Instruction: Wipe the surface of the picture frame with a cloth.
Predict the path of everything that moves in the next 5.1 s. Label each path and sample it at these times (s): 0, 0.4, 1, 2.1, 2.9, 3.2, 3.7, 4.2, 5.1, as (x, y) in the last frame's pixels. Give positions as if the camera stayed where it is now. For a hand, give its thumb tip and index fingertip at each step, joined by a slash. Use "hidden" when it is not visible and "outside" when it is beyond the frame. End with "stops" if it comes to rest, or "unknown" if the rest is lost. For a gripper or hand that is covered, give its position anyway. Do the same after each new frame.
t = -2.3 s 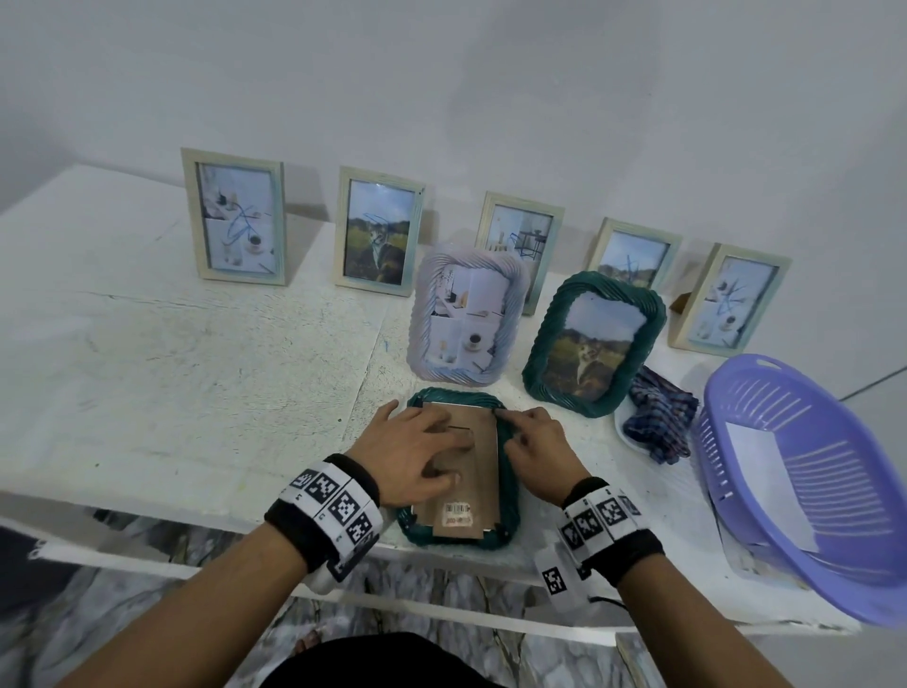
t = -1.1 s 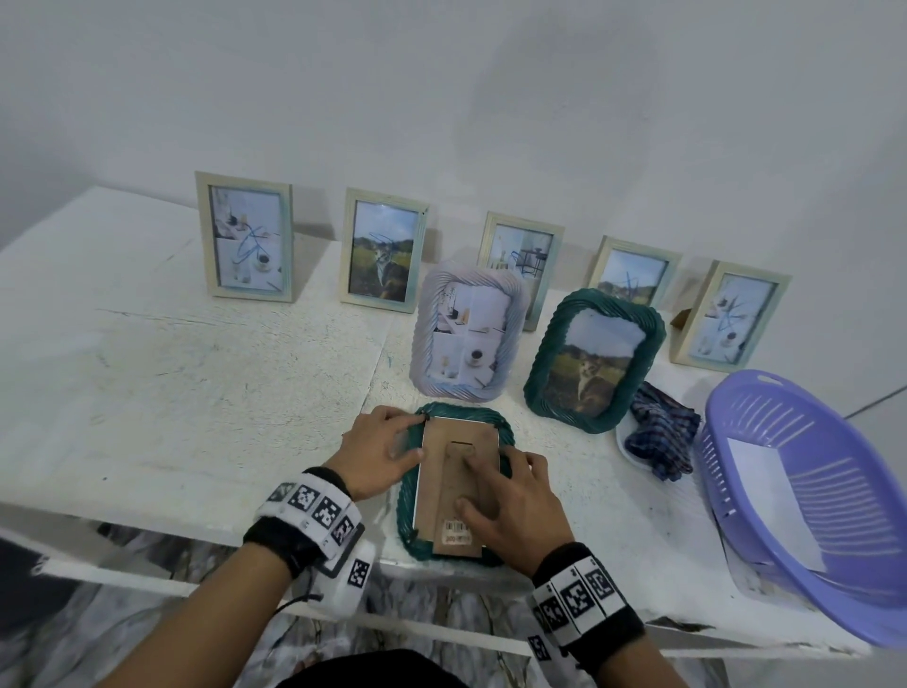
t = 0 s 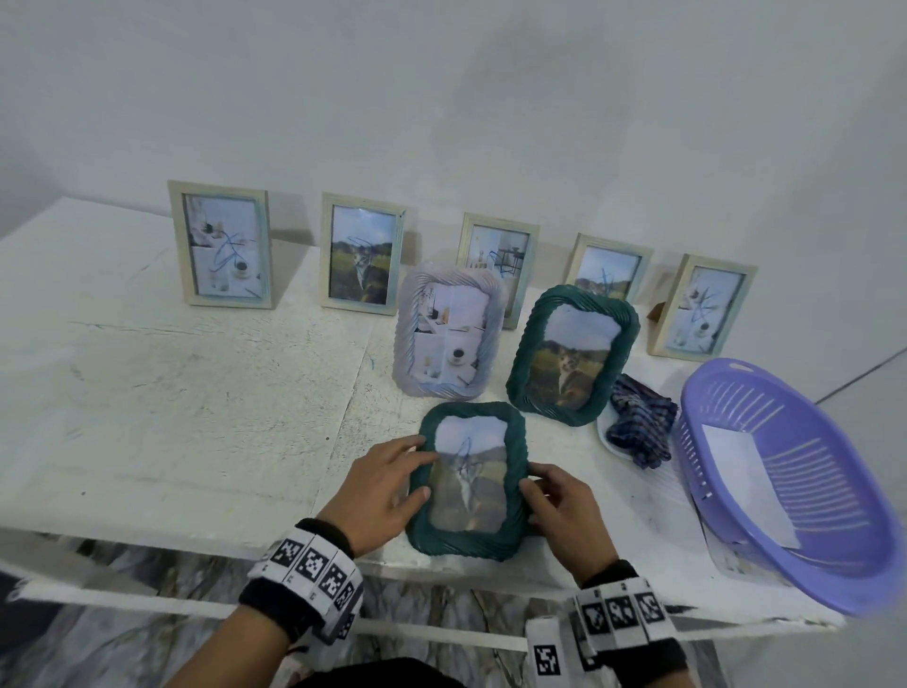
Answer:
dark blue checked cloth: (639, 420) (641, 404) (625, 400) (452, 465) (448, 495) (442, 489) (449, 516) (480, 494) (453, 439)
left hand: (427, 490)/(437, 458) (413, 492)/(429, 470) (416, 495)/(431, 464) (425, 477)/(434, 427) stops
right hand: (525, 480)/(517, 471) (597, 425)/(605, 419) (623, 424)/(629, 412) (471, 490)/(459, 465) (468, 520)/(451, 492) (464, 516)/(444, 496) (472, 539)/(446, 529) (498, 507)/(475, 495) (476, 478)/(467, 456)

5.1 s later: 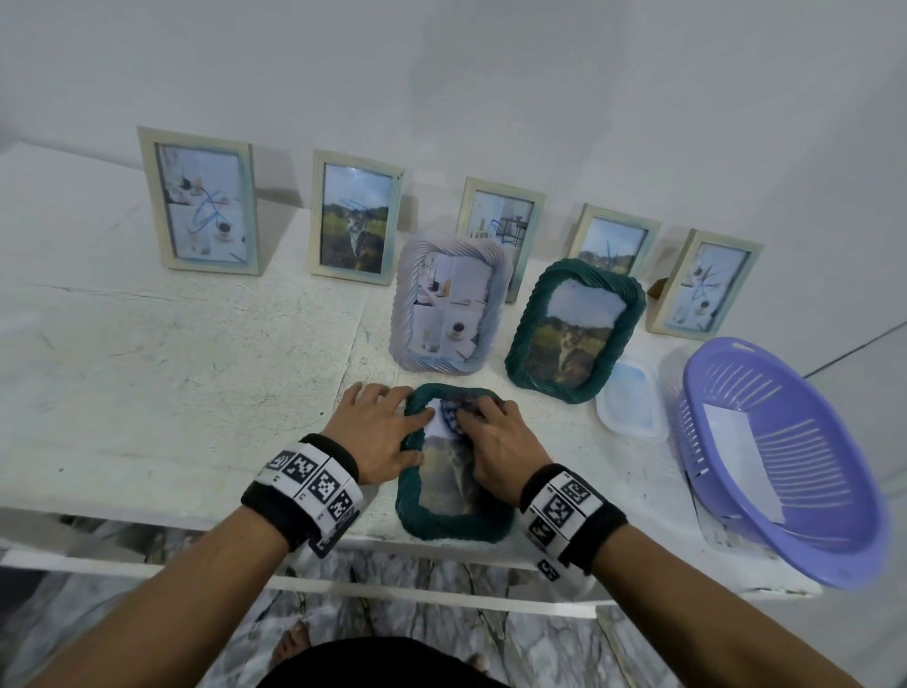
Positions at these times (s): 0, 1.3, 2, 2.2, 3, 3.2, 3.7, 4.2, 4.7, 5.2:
green woven-edge picture frame: (455, 462) (454, 462) (455, 460) (455, 461) (457, 463) (456, 462) (453, 462) (411, 428) (291, 395) (271, 334)
dark blue checked cloth: (453, 416) (441, 455) (453, 508) (468, 500) (632, 371) (632, 370) (628, 394) stops
left hand: (425, 452)/(433, 404) (422, 467)/(433, 403) (415, 492)/(432, 404) (415, 492)/(432, 404) (426, 492)/(438, 407) (425, 491)/(434, 404) (420, 483)/(414, 412) (414, 386)/(404, 359) (276, 358)/(278, 310) (156, 261)/(216, 277)
right hand: (475, 455)/(466, 432) (465, 470)/(440, 464) (487, 519)/(452, 514) (499, 504)/(463, 493) (611, 397)/(622, 378) (621, 397)/(622, 370) (499, 462)/(498, 447) (424, 427)/(424, 396) (341, 390)/(345, 374) (333, 279)/(303, 278)

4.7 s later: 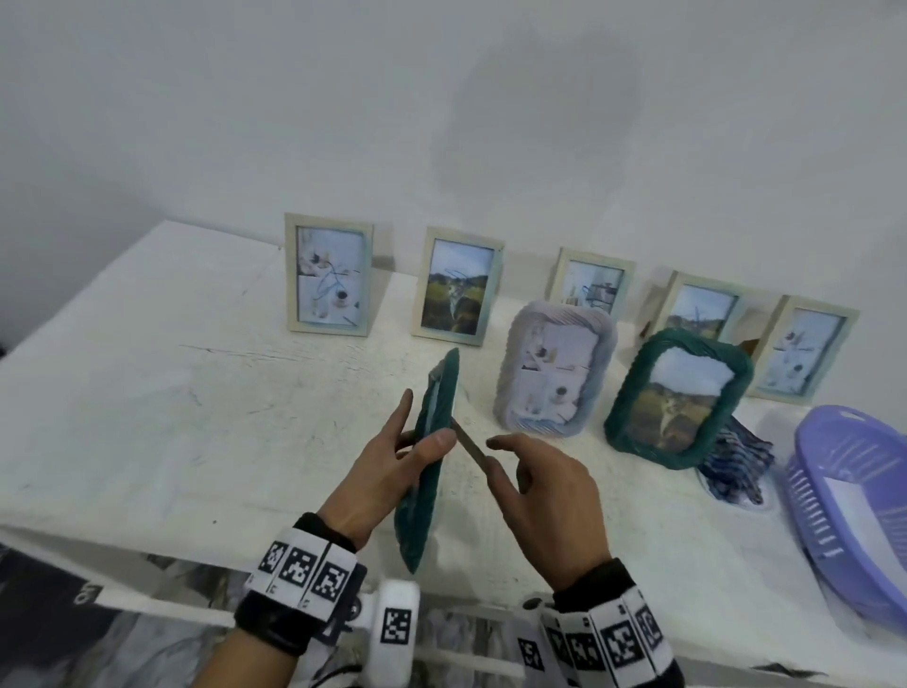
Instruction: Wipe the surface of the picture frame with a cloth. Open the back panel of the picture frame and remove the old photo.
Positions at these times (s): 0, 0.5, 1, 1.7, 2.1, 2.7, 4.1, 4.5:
green woven-edge picture frame: (428, 460) (407, 400) (418, 360) stops
light wooden picture frame: (329, 275) (329, 275) (329, 275) (329, 275) (323, 273) (327, 241) (567, 507) (560, 531)
brown back panel with stand: hidden hidden hidden hidden hidden hidden (593, 513) (579, 535)
still-life collage photo: (329, 277) (329, 277) (329, 277) (329, 277) (324, 273) (328, 241) hidden hidden
left hand: (447, 433)/(415, 379) (331, 339)/(368, 350) (370, 286)/(392, 323) (266, 229)/(282, 240) (281, 216)/(288, 228) (247, 192)/(251, 146) (561, 479)/(555, 471) (527, 504)/(529, 494)
right hand: (485, 459)/(486, 444) (473, 353)/(437, 349) (468, 320)/(451, 330) (347, 199)/(371, 178) (340, 222)/(342, 229) (380, 186)/(383, 159) (637, 515)/(619, 505) (621, 531)/(611, 513)

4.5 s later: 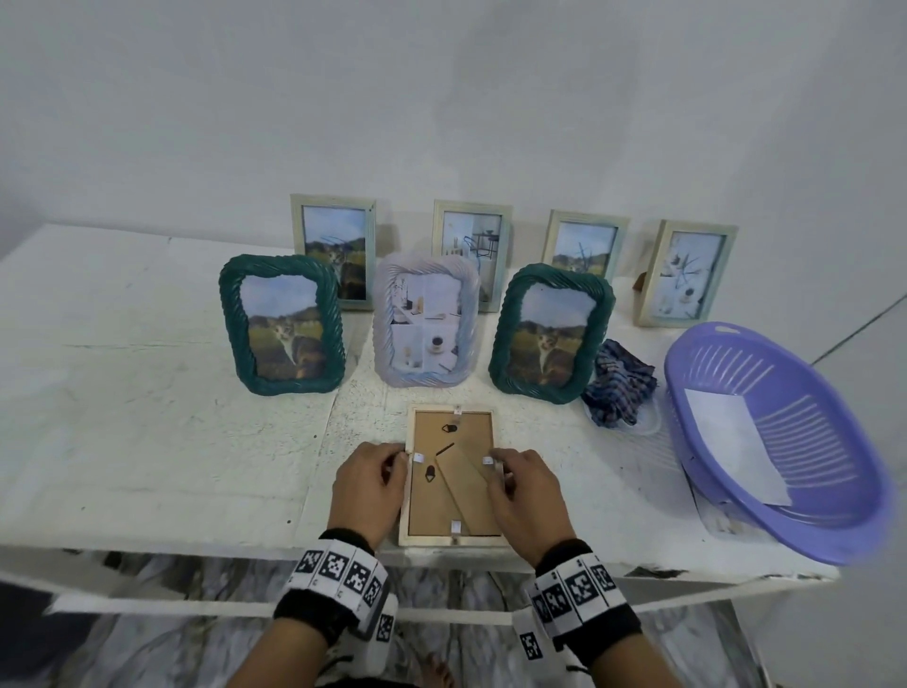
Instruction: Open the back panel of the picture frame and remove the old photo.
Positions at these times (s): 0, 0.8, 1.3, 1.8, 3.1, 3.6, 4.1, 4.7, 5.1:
brown back panel with stand: (453, 475) (456, 472) (462, 479) (460, 477) (459, 483) (464, 478) (550, 491) (567, 483) (567, 483)
left hand: (401, 453)/(407, 444) (416, 440)/(406, 445) (425, 452)/(414, 451) (422, 452)/(413, 447) (424, 451)/(413, 440) (417, 454)/(417, 442) stops
right hand: (491, 466)/(487, 452) (493, 467)/(496, 443) (459, 417)/(478, 406) (478, 404)/(481, 404) (460, 531)/(461, 505) (464, 499)/(474, 492) (551, 512)/(553, 486) (431, 532)/(450, 435) (433, 515)/(453, 425)

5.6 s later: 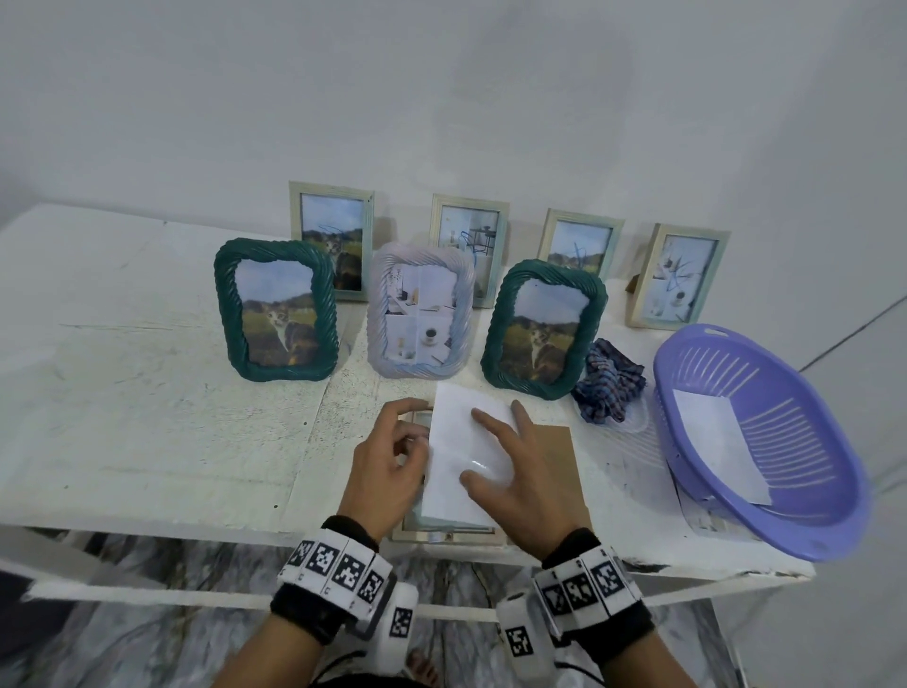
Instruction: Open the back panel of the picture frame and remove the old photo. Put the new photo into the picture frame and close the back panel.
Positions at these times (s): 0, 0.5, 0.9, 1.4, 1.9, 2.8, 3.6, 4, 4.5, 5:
still-life collage photo: (468, 455) (484, 474) (573, 503) (687, 604) (716, 535) hidden hidden hidden hidden hidden
photo print with white back: (720, 445) (720, 445) (720, 445) (720, 445) (720, 445) (720, 445) (765, 384) (654, 413) (488, 468) (449, 470)
purple plastic basket: (760, 441) (760, 441) (760, 441) (757, 435) (759, 424) (730, 440) (736, 445) (764, 444) stops
left hand: (420, 440)/(428, 410) (473, 428)/(495, 430) (536, 450)/(529, 418) (690, 472)/(700, 445) (707, 449)/(710, 429) (691, 485)/(695, 451) (684, 432)/(689, 397) (604, 399)/(614, 394) (421, 451)/(423, 435) (403, 471)/(405, 442)
right hand: (467, 474)/(475, 411) (512, 471)/(519, 423) (620, 542)/(618, 504) (737, 657)/(726, 621) (770, 568)/(751, 534) (723, 404)/(715, 380) (793, 351)/(758, 328) (704, 366)/(697, 320) (524, 474)/(516, 459) (484, 476)/(473, 455)

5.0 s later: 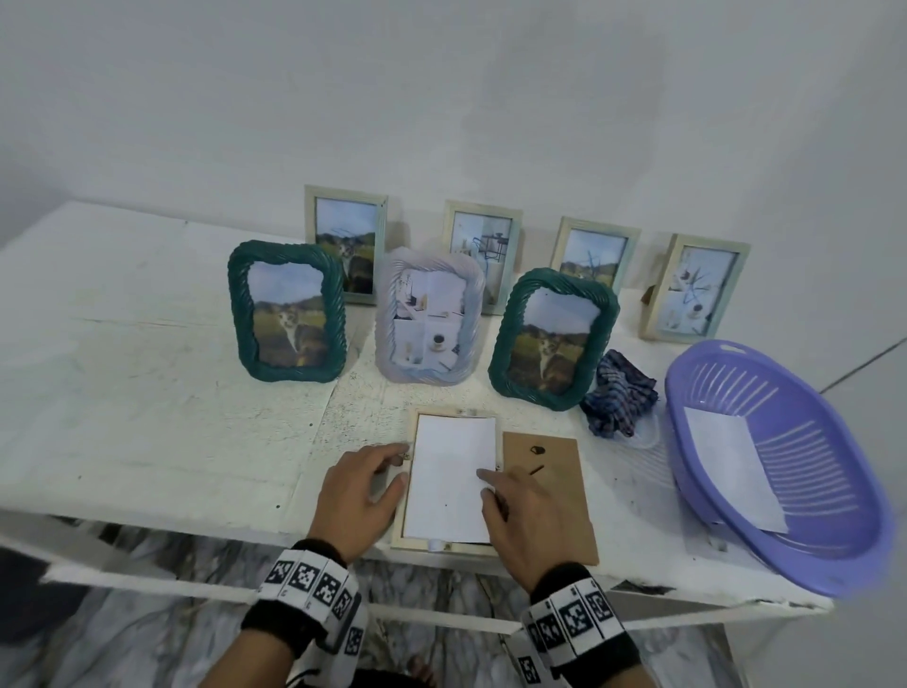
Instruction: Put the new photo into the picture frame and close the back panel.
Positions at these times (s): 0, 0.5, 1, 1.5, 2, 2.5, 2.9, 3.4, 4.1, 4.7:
brown back panel with stand: (548, 494) (540, 490) (512, 473) (441, 475) (445, 478) (448, 477) (446, 478) stops
right hand: (486, 486)/(476, 464) (528, 494)/(551, 471) (507, 480)/(533, 463) (442, 480)/(465, 471) (500, 476)/(492, 465) (486, 469)/(502, 466) (486, 465)/(505, 466) (485, 433)/(471, 409) (431, 534)/(454, 442) (443, 516)/(458, 457)

